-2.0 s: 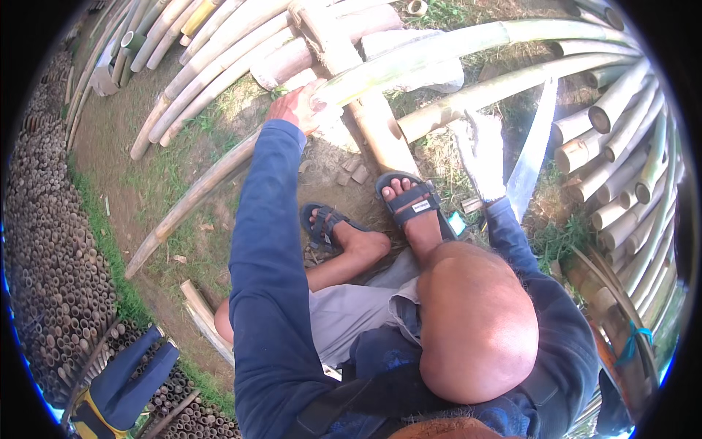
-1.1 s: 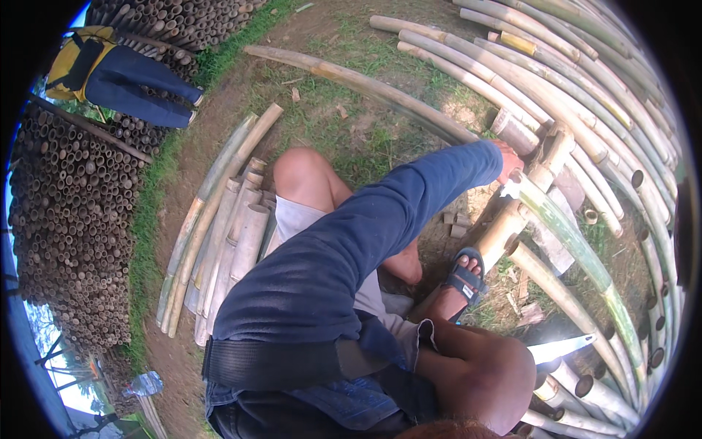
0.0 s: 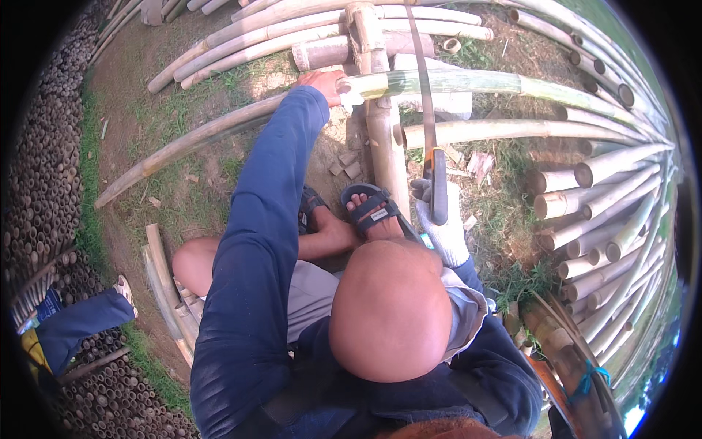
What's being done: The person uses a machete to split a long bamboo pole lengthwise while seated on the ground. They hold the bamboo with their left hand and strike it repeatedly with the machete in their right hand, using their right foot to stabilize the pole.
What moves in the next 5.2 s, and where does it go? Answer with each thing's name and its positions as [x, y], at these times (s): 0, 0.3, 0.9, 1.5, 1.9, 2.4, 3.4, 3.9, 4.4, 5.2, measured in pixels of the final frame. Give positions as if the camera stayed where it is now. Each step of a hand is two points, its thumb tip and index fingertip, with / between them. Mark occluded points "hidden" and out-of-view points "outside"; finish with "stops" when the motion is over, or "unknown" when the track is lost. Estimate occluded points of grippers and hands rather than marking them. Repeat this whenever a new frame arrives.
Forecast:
hand saw with orange and grey handle: [429, 126] [403, 110] [436, 125] [445, 122] [450, 114] [450, 119] [642, 206] [424, 131] [359, 128] [343, 130]
long green bamboo pole: [444, 81] [433, 82] [428, 82] [425, 82] [424, 82] [427, 83] [436, 79] [442, 77] [415, 85] [415, 84]
pale split bamboo strip: [214, 128] [224, 115] [237, 112] [243, 112] [240, 115] [243, 112] [196, 181] stops
left hand: [355, 96]/[345, 74] [356, 100]/[340, 79] [347, 103]/[338, 80] [349, 104]/[330, 79] [343, 104]/[325, 81] [344, 102]/[330, 81] [338, 104]/[339, 75] [331, 102]/[326, 75] [312, 113]/[309, 87] [331, 115]/[321, 85]
right hand: [415, 208]/[425, 191] [393, 199]/[397, 176] [399, 216]/[412, 187] [398, 217]/[409, 187] [398, 208]/[410, 175] [396, 213]/[407, 186] [624, 301]/[647, 272] [438, 211]/[469, 183] [359, 199]/[380, 175] [360, 221]/[379, 191]

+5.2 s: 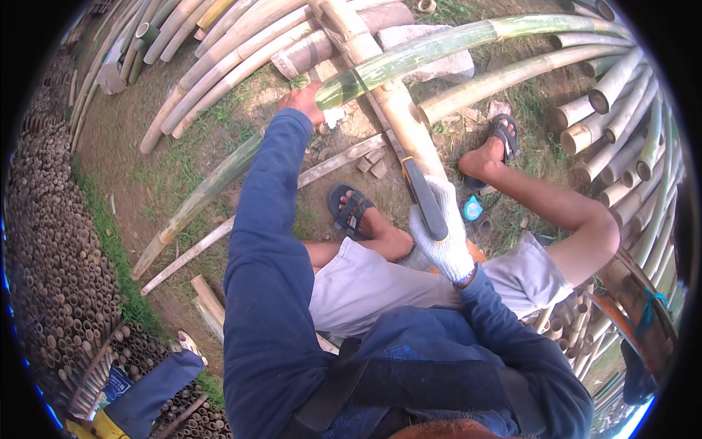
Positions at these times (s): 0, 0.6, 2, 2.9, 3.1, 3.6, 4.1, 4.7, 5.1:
hand saw with orange and grey handle: [393, 139] [398, 149] [369, 80] [425, 197] [393, 132] [425, 195] [411, 179] [410, 172] [367, 90]
right hand: [412, 213]/[423, 179] [420, 216]/[427, 182] [377, 136]/[386, 102] [444, 260]/[451, 231] [414, 190]/[420, 156] [443, 268]/[452, 233] [430, 251]/[440, 215] [431, 243]/[441, 206] [379, 141]/[389, 104]

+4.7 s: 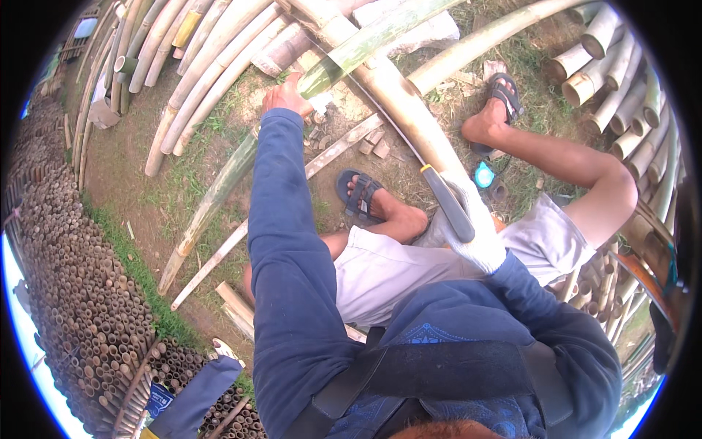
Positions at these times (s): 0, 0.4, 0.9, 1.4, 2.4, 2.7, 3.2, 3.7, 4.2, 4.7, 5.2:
hand saw with orange and grey handle: [408, 148] [344, 73] [394, 128] [438, 169] [393, 120] [409, 135] [451, 189] [439, 189] [386, 113] [402, 131] [352, 74]
right hand: [442, 218]/[445, 178] [369, 122]/[370, 83] [427, 201]/[428, 158] [465, 234]/[470, 201] [429, 182]/[430, 145] [440, 197]/[440, 162] [475, 252]/[480, 218] [468, 263]/[472, 227] [417, 172]/[416, 134] [429, 200]/[431, 157] [385, 124]/[382, 89]

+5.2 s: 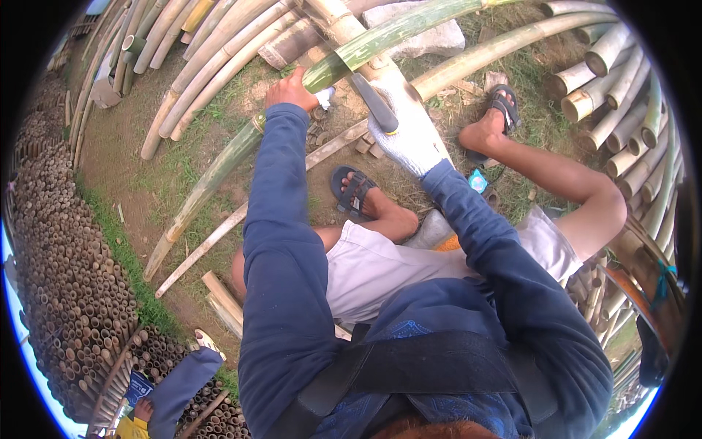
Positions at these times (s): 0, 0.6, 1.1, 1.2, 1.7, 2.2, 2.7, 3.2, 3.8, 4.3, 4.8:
hand saw with orange and grey handle: [352, 75] [344, 69] [342, 60] [348, 66] [359, 81] [379, 121] [412, 163] [403, 149] [368, 103] [386, 117] [372, 98]
long green bamboo pole: [395, 30] [389, 38] [392, 33] [395, 33] [399, 29] [419, 18] [425, 16] [428, 15] [431, 15] [411, 28] [402, 27]
left hand: [324, 90]/[301, 71] [327, 97]/[302, 74] [315, 93]/[302, 70] [314, 93]/[302, 70] [323, 93]/[301, 74] [319, 102]/[295, 83] [319, 99]/[297, 79] [311, 96]/[299, 77] [332, 94]/[308, 68] [329, 83]/[324, 60] [330, 83]/[320, 59]
right hand: [381, 125]/[381, 91] [370, 119]/[373, 85] [357, 101]/[363, 67] [365, 110]/[372, 76] [380, 126]/[382, 97] [402, 172]/[404, 137] [432, 217]/[437, 184] [422, 206]/[426, 172] [386, 144]/[388, 116] [406, 168]/[411, 138] [396, 143]/[397, 114]

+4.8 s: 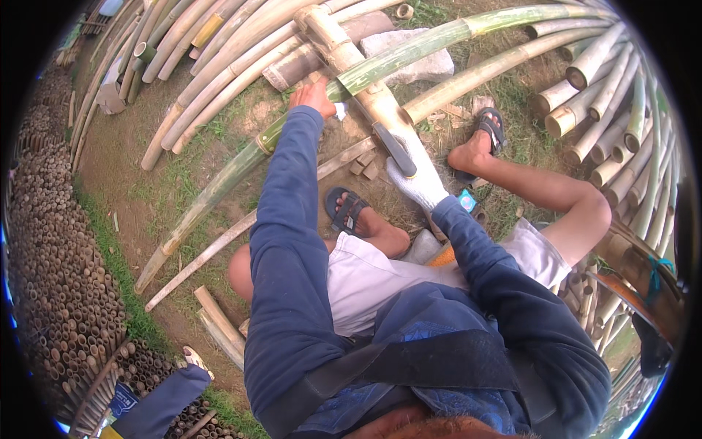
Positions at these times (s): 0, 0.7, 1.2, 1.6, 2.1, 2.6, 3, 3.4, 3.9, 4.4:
hand saw with orange and grey handle: [371, 120] [373, 116] [370, 115] [388, 141] [379, 144] [374, 140] [382, 139] [393, 156] [397, 166] [376, 181]
long green bamboo pole: [400, 55] [407, 57] [406, 56] [412, 60] [417, 57] [403, 63] [396, 62] [397, 61] [409, 64] [409, 64]
left hand: [331, 105]/[324, 82] [340, 110]/[325, 87] [334, 106]/[324, 85] [342, 109]/[331, 88] [338, 102]/[329, 83] [340, 105]/[330, 86] [328, 111]/[325, 90] [330, 110]/[325, 91] [330, 119]/[329, 96] [355, 142]/[352, 117]
right hand: [391, 163]/[393, 136] [387, 164]/[389, 134] [387, 157]/[389, 128] [407, 191]/[407, 161] [395, 169]/[398, 137] [397, 176]/[400, 146] [407, 195]/[404, 165] [418, 217]/[419, 184] [425, 222]/[427, 194] [410, 244]/[397, 213]

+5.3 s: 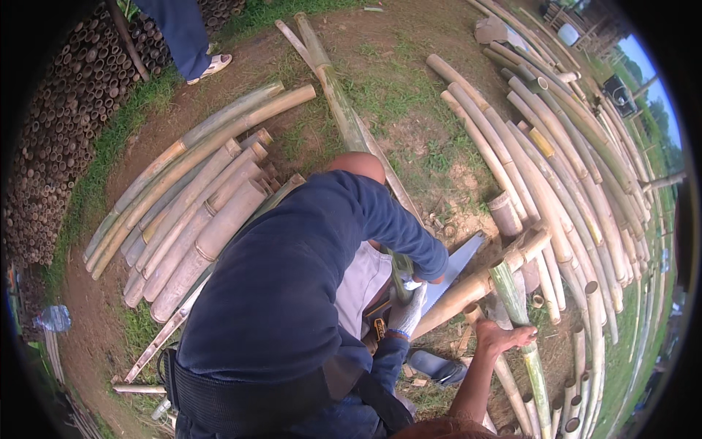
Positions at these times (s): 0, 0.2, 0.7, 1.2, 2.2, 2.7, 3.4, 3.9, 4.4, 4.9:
green bamboo section with tapered end: [351, 130] [351, 136] [348, 142] [355, 142] [357, 137] [353, 140] [351, 136] [353, 136] [364, 147] [367, 158]
left hand: [420, 278]/[432, 273] [439, 282]/[449, 277] [437, 277]/[448, 272] [443, 278]/[453, 274] [459, 285]/[468, 278] [438, 279]/[447, 275] [426, 279]/[435, 276] [420, 281]/[429, 279] [412, 280]/[423, 280] [400, 276]/[419, 281]
right hand: [500, 315]/[539, 327] [499, 318]/[536, 330] [499, 314]/[536, 329] [497, 312]/[538, 330] [504, 311]/[539, 328] [498, 315]/[537, 328] [499, 320]/[538, 331] [498, 322]/[537, 332] [439, 304]/[442, 301] [401, 292]/[409, 288]

